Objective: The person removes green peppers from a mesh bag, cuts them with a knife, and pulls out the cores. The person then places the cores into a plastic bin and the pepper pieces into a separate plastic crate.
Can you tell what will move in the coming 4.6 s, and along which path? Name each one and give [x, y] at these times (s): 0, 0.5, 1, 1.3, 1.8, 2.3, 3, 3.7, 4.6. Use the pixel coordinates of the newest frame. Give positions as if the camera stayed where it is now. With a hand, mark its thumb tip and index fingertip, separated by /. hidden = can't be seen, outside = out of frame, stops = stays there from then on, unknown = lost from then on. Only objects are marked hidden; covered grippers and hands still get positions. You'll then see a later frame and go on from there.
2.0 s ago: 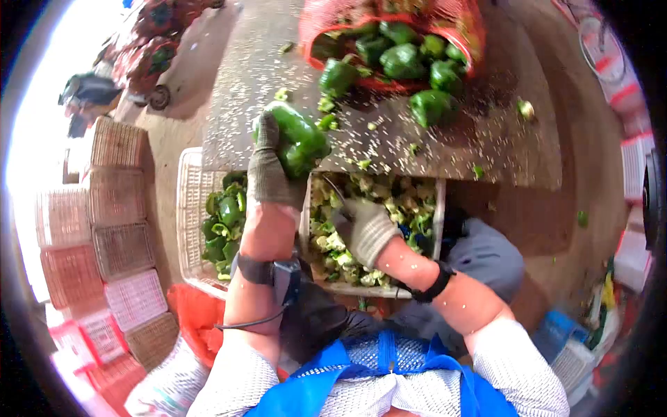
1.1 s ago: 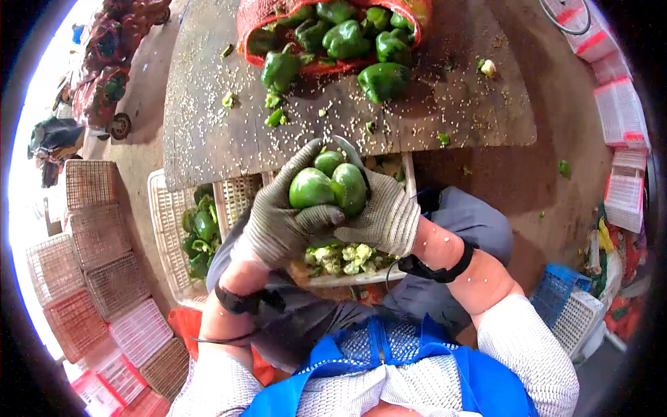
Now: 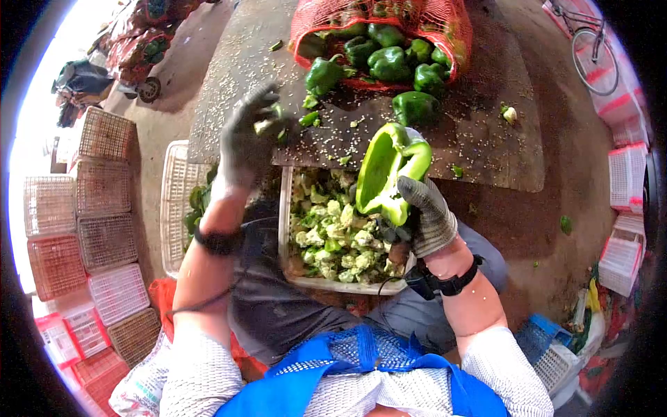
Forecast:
curved knife: [415, 139] [377, 202] [381, 190] [388, 181] [408, 174] [381, 179] [410, 161] [416, 168] [486, 154]
large green pepper: [392, 172] [252, 214] [259, 128] [276, 118] [329, 149] [364, 187] [367, 171] [189, 212] hidden
left hand: [289, 115]/[277, 91] [239, 245]/[237, 233] [252, 155]/[239, 125] [277, 129]/[272, 126] [336, 171]/[323, 147] [357, 215]/[366, 204] [337, 254]/[341, 218] [173, 222]/[185, 197] [427, 106]/[426, 92]
right hand: [402, 180]/[380, 173] [374, 212]/[337, 214] [359, 204]/[343, 204] [359, 193]/[350, 194] [365, 205]/[371, 169] [359, 200]/[357, 186] [383, 177]/[380, 172] [396, 184]/[371, 184] [458, 153]/[441, 150]

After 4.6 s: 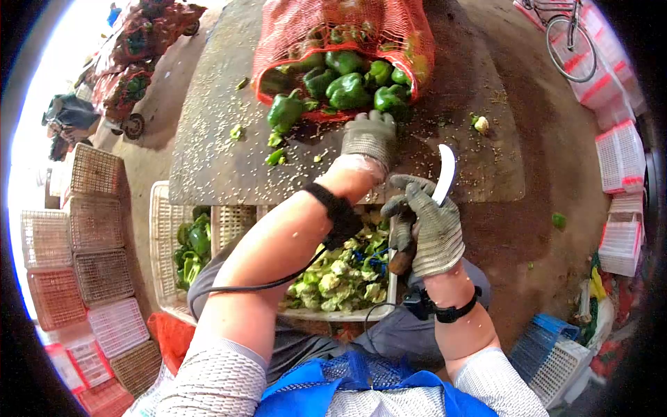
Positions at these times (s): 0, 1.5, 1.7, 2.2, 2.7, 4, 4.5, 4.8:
curved knife: [443, 180] [308, 239] [287, 231] [332, 212] [324, 196] [345, 198] [367, 181] [358, 187]
green bell pepper: hidden [293, 197] [247, 176] [303, 206] [311, 228] [330, 223] [338, 224] [337, 223]
left hand: [387, 132]/[385, 117] [298, 202]/[283, 169] [220, 162]/[250, 153] [302, 209]/[297, 196] [279, 185]/[297, 189] [318, 224]/[311, 220] [265, 168]/[279, 166] [306, 268]/[323, 228]
right hand: [410, 184]/[395, 182] [284, 252]/[279, 251] [286, 250]/[295, 251] [299, 244]/[310, 219] [298, 239]/[307, 219] [315, 231]/[313, 218] [339, 221]/[330, 204] [330, 222]/[327, 213]

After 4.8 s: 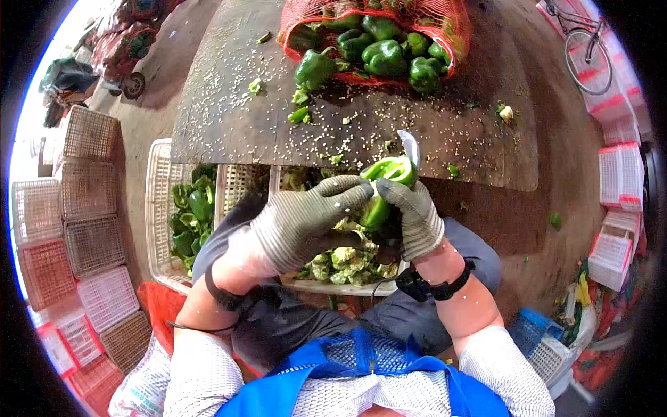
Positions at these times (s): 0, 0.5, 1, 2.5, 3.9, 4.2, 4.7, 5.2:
curved knife: [411, 151] [384, 174] [396, 175] [397, 160] [377, 206] [362, 201] [362, 202] [359, 196]
green bell pepper: [384, 188] [365, 212] [372, 222] [368, 200] [258, 239] [338, 235] hidden hidden
left hand: [347, 235]/[372, 191] [352, 233]/[359, 215] [366, 257]/[376, 230] [350, 235]/[355, 210] [239, 241]/[237, 220] [329, 245]/[325, 224] [159, 256]/[157, 243] [292, 127]/[287, 106]
right hand: [380, 185]/[370, 176] [355, 199]/[358, 197] [365, 204]/[365, 202] [382, 164]/[360, 173] [342, 241]/[333, 221] [331, 246]/[334, 232] [346, 249]/[349, 238] [363, 231]/[369, 210]

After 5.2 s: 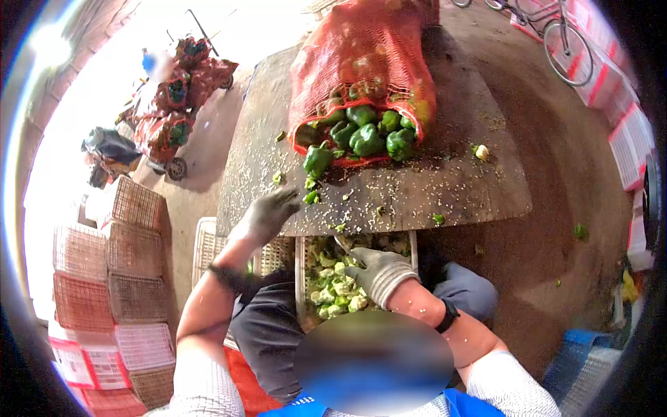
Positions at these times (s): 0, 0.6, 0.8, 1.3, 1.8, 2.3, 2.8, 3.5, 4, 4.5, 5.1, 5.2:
curved knife: [345, 247] [352, 250] [351, 247] [342, 252] [328, 269] [326, 260] [359, 224] [357, 212] [370, 206] [356, 241] [352, 255] [352, 249]
elongated green pepper: [307, 136] [304, 127] [300, 127] [315, 243] [321, 224] [316, 222] [313, 231] [331, 239] [351, 234] [348, 260] [354, 282] [353, 276]
left hand: [296, 205]/[293, 191] [306, 144]/[305, 137] [305, 138]/[302, 130] [335, 263]/[318, 229] [333, 238]/[312, 200] [292, 203]/[311, 206] [309, 212]/[320, 216] [300, 212]/[322, 212] [298, 206]/[294, 189] [342, 272]/[340, 261] [341, 303]/[353, 288] [341, 294]/[352, 278]
right hand: [348, 270]/[357, 257] [354, 262]/[360, 257] [351, 258]/[356, 253] [332, 274]/[334, 270] [316, 282]/[319, 279] [315, 271]/[318, 271] [329, 248]/[339, 240] [338, 255]/[348, 218] [359, 240]/[354, 226] [340, 260]/[342, 245] [335, 277]/[336, 243] [336, 271]/[339, 236]

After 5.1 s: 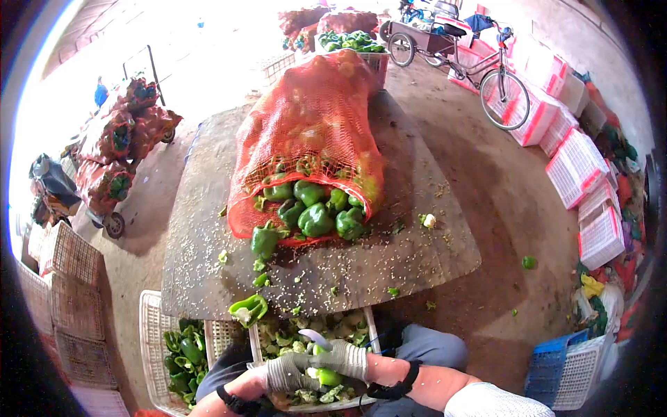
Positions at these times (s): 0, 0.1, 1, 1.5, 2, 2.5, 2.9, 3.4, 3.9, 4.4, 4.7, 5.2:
curved knife: [317, 339] [316, 334] [327, 327] [334, 323] [334, 319] [333, 312] [322, 312] [329, 309] [341, 322] [341, 314] [327, 324] [322, 342]
elongated green pepper: [326, 366] [324, 361] [248, 361] [250, 312] [245, 303] [324, 341] [312, 340] [309, 340] hidden hidden hidden hidden
green pepper with long stem: [265, 241] [265, 241] [265, 241] [265, 241] [265, 241] [265, 241] [265, 241] [265, 241] [265, 241] [270, 235] [253, 234] [298, 336]
left hand: [317, 386]/[324, 370] [315, 378]/[322, 362] [243, 383]/[240, 372] [231, 331]/[238, 316] [262, 316]/[255, 317] [325, 365]/[333, 347] [308, 333]/[310, 327] [297, 346]/[298, 337] [180, 378]/[153, 356] [293, 241]/[261, 225] [270, 241]/[255, 230] [316, 365]/[299, 319]
right hand: [304, 362]/[298, 328] [305, 357]/[300, 322] [315, 335]/[301, 334] [319, 333]/[308, 332] [315, 338]/[319, 306] [315, 333]/[311, 319] [309, 333]/[305, 326] [311, 331]/[314, 305] [317, 343]/[315, 338] [320, 333]/[319, 327] [314, 340]/[313, 330] [307, 362]/[300, 345]

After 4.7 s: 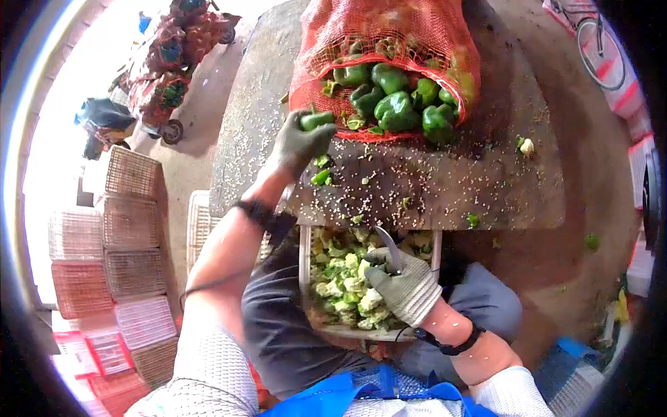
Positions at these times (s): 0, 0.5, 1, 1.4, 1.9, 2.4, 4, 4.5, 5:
curved knife: [390, 250] [378, 275] [352, 266] [336, 259] [388, 244] hidden [394, 248] [380, 270] [379, 248]
green pepper with long stem: [316, 123] [351, 258] [343, 225] [315, 216] [346, 239] [363, 262] [376, 282] [368, 282] [363, 260]
left hand: [335, 132]/[318, 118] [362, 304]/[355, 243] [357, 240]/[333, 206] [278, 202]/[314, 193] [345, 265]/[339, 222] [345, 263]/[368, 251] [268, 250]/[286, 246] [241, 264]/[245, 256] [356, 262]/[341, 249]
right hand: [369, 269]/[371, 254] [353, 298]/[349, 274] [344, 277]/[346, 277] [334, 267]/[340, 265] [346, 274]/[365, 237] [354, 292]/[366, 249] [364, 295]/[369, 255] [352, 306]/[359, 253] [349, 288]/[366, 235]

